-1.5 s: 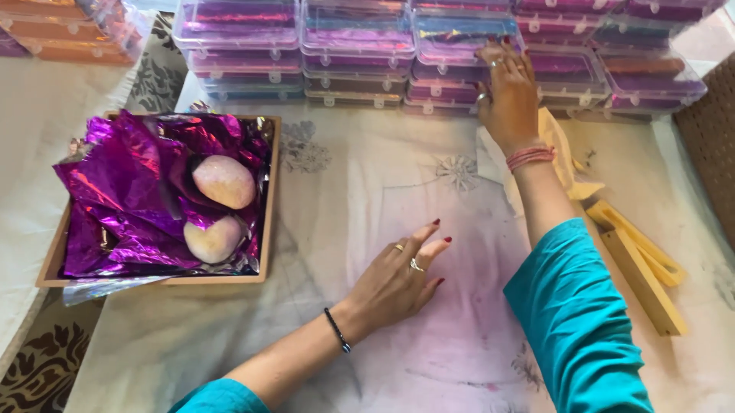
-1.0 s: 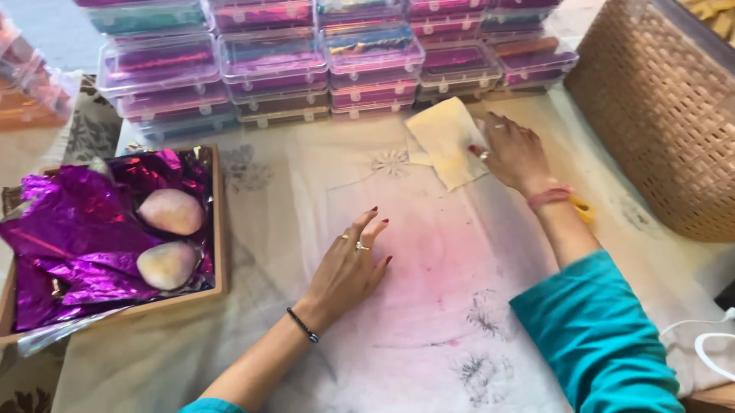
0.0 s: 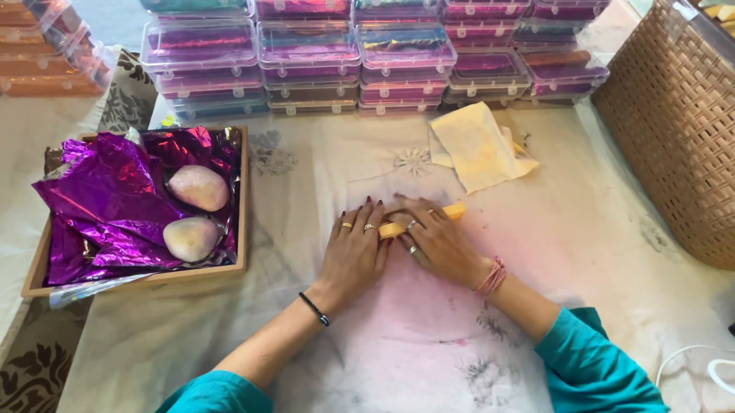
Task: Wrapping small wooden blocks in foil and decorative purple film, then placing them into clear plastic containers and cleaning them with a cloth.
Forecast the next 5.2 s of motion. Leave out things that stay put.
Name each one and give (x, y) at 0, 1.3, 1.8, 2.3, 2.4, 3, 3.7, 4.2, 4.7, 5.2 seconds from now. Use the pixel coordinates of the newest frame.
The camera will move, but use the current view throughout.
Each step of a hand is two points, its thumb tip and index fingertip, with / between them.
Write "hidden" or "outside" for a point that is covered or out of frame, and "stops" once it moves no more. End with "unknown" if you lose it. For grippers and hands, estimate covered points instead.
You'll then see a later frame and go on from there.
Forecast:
yellow slotted wooden block: (396, 227) (394, 209) (390, 209) (390, 210) (387, 215) (400, 212) (390, 213) (393, 203) (397, 202) (402, 210)
yellow slotted wooden block: (433, 217) (514, 207) stops
cream cleaning cloth: (478, 148) (428, 157) (414, 177) (421, 182) (403, 195) (396, 211) (420, 192) (425, 198) (378, 206) (384, 206)
left hand: (389, 242)/(378, 205) (380, 233)/(367, 214) (380, 235)/(366, 216) (380, 237)/(368, 212) (378, 236)/(368, 212) (380, 238)/(371, 208) (379, 235)/(376, 200) (371, 227)/(370, 195) (367, 229)/(346, 174) (370, 232)/(357, 179)
right hand: (405, 239)/(392, 218) (440, 168)/(445, 152) (422, 199)/(418, 180) (416, 207)/(412, 193) (409, 217)/(403, 202) (396, 238)/(377, 225) (413, 216)/(402, 202) (421, 203)/(415, 191) (389, 243)/(367, 207) (391, 233)/(375, 207)

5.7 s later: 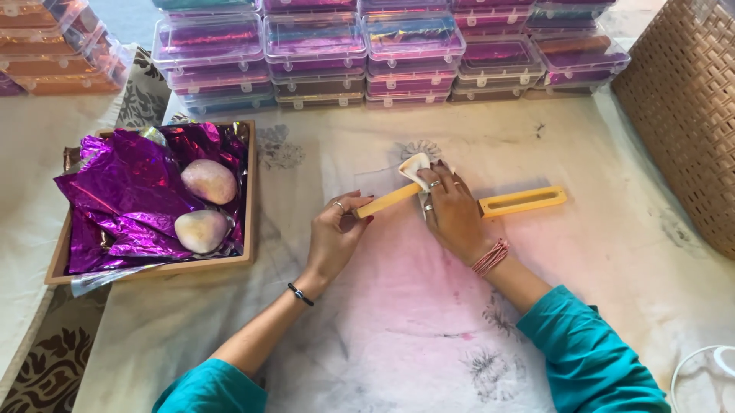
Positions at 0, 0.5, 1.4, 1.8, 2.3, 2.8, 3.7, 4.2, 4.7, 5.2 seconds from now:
yellow slotted wooden block: (393, 198) (390, 200) (402, 194) (392, 204) (391, 210) (392, 209) (397, 205) (392, 211) (383, 201) (347, 210)
cream cleaning cloth: (418, 172) (416, 172) (369, 207) (407, 180) (405, 183) (404, 183) (389, 199) (404, 185) (420, 185) (382, 231)
left hand: (370, 217)/(369, 202) (373, 219)/(373, 200) (373, 224)/(356, 181) (374, 223)/(361, 185) (380, 231)/(360, 177) (378, 231)/(358, 175) (378, 231)/(358, 175) (379, 232)/(356, 174) (355, 208)/(326, 178) (333, 196)/(315, 185)
right hand: (427, 200)/(421, 172) (426, 202)/(420, 174) (393, 235)/(369, 205) (418, 207)/(408, 178) (415, 212)/(404, 183) (417, 211)/(405, 179) (403, 224)/(386, 194) (415, 212)/(406, 186) (419, 203)/(420, 179) (403, 241)/(392, 230)

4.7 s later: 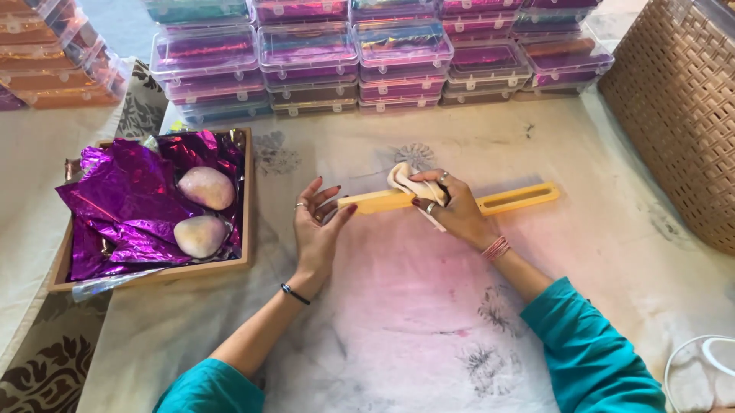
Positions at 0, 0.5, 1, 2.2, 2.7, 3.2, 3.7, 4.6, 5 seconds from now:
yellow slotted wooden block: (379, 202) (343, 212) (367, 184) (412, 202) (388, 139) (401, 150) (417, 192) (387, 163) (394, 191)
cream cleaning cloth: (415, 186) (377, 230) (376, 230) (425, 170) (384, 175) (391, 170) (427, 150) (411, 181) (418, 172)
left hand: (351, 209)/(323, 181) (329, 198)/(312, 188) (359, 198)/(384, 190) (403, 230)/(407, 225) (394, 168)/(388, 170) (390, 185)/(380, 195) (416, 228)/(391, 214) (389, 187)/(361, 141) (393, 203)/(369, 181)
right hand: (413, 203)/(414, 180) (398, 240)/(387, 228) (393, 245)/(373, 221) (438, 151)/(420, 160) (403, 149)/(390, 150) (408, 148)/(397, 144) (452, 139)/(428, 138) (412, 156)/(404, 168) (425, 150)/(423, 165)

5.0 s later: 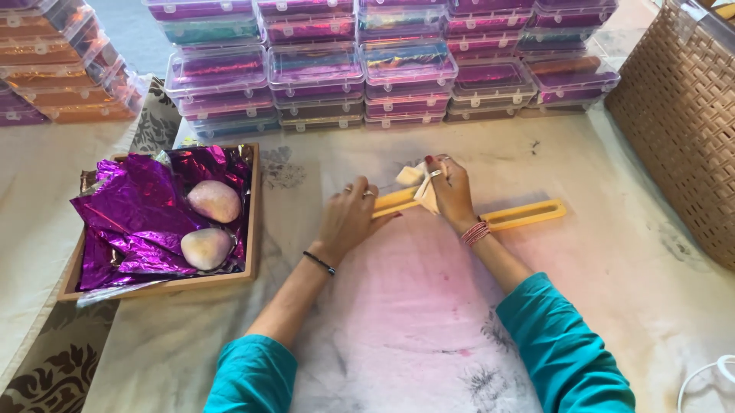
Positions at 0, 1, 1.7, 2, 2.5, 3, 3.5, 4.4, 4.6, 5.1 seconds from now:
yellow slotted wooden block: (397, 201) (386, 194) (388, 184) (379, 155) (381, 170) (319, 173) (315, 183) stops
yellow slotted wooden block: (523, 216) (523, 216) (523, 216) (523, 216) (523, 216) (523, 216) (522, 204) (384, 183) (386, 184) (390, 188)
cream cleaning cloth: (421, 182) (387, 177) (407, 163) (365, 182) (418, 175) (427, 171) (417, 171) (397, 182) (388, 184) (388, 187)
left hand: (396, 213)/(372, 191) (380, 199)/(367, 187) (388, 193)/(375, 180) (341, 168)/(368, 183) (346, 167)/(347, 196) (331, 190)/(308, 185) (501, 198)/(490, 183) (379, 203)/(365, 185) (378, 207)/(367, 186) (377, 210)/(370, 188)
right hand: (428, 160)/(426, 175) (399, 204)/(381, 191) (412, 187)/(404, 164) (374, 216)/(361, 185) (435, 170)/(435, 144) (449, 160)/(443, 145) (463, 178)/(466, 163) (406, 193)/(402, 174) (391, 211)/(383, 188) (391, 212)/(383, 190)

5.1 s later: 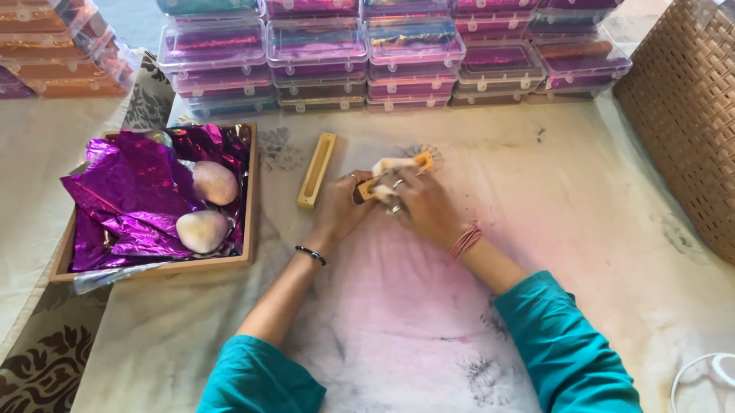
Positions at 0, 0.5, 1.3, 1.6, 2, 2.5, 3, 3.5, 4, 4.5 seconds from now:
cream cleaning cloth: (392, 177) (391, 177) (403, 159) (404, 160) (403, 158) (425, 152) (379, 180) (401, 164) (423, 157) (418, 151)
left hand: (380, 200)/(373, 177) (380, 199)/(374, 176) (354, 172)/(359, 152) (367, 189)/(369, 153) (379, 195)/(370, 178) (373, 189)/(366, 169) (378, 194)/(348, 147) (376, 196)/(357, 155) (382, 193)/(381, 171) (383, 187)/(375, 170)
right hand: (394, 202)/(386, 180) (391, 209)/(385, 187) (402, 190)/(398, 165) (403, 191)/(399, 165) (406, 191)/(402, 163) (437, 173)/(430, 147) (381, 210)/(365, 182) (399, 192)/(391, 162) (431, 166)/(428, 147) (422, 172)/(419, 148)

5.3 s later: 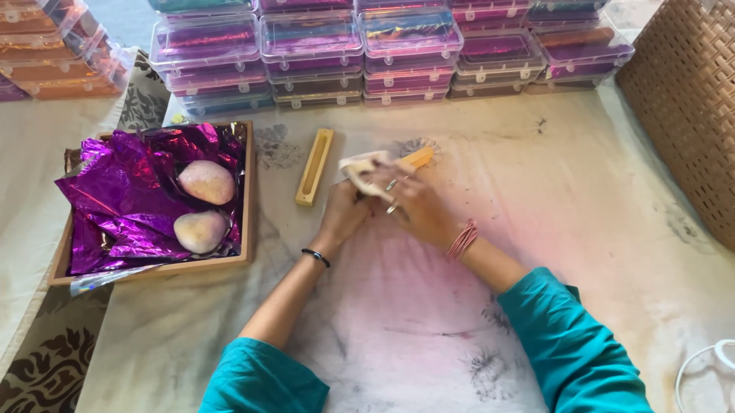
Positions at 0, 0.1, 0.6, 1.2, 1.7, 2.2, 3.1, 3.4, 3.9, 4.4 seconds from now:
yellow slotted wooden block: (397, 171) (386, 179) (394, 173) (393, 164) (390, 174) (395, 167) (376, 173) (366, 170) (396, 181) (402, 192)
cream cleaning cloth: (367, 171) (398, 161) (381, 171) (371, 178) (396, 158) (386, 157) (418, 170) (404, 185) (408, 164) (412, 174)
left hand: (376, 194)/(380, 189) (381, 188)/(380, 183) (380, 198)/(363, 154) (374, 192)/(348, 143) (382, 185)/(376, 172) (381, 190)/(382, 177) (384, 178)/(377, 157) (382, 179)/(380, 177) (395, 204)/(393, 187) (403, 193)/(408, 215)
right hand: (392, 204)/(370, 178) (406, 186)/(394, 162) (395, 205)/(377, 168) (389, 204)/(367, 175) (410, 182)/(397, 155) (406, 192)/(388, 157) (412, 168)/(414, 158) (404, 175)/(402, 165) (412, 158)/(416, 138) (445, 140)/(411, 150)

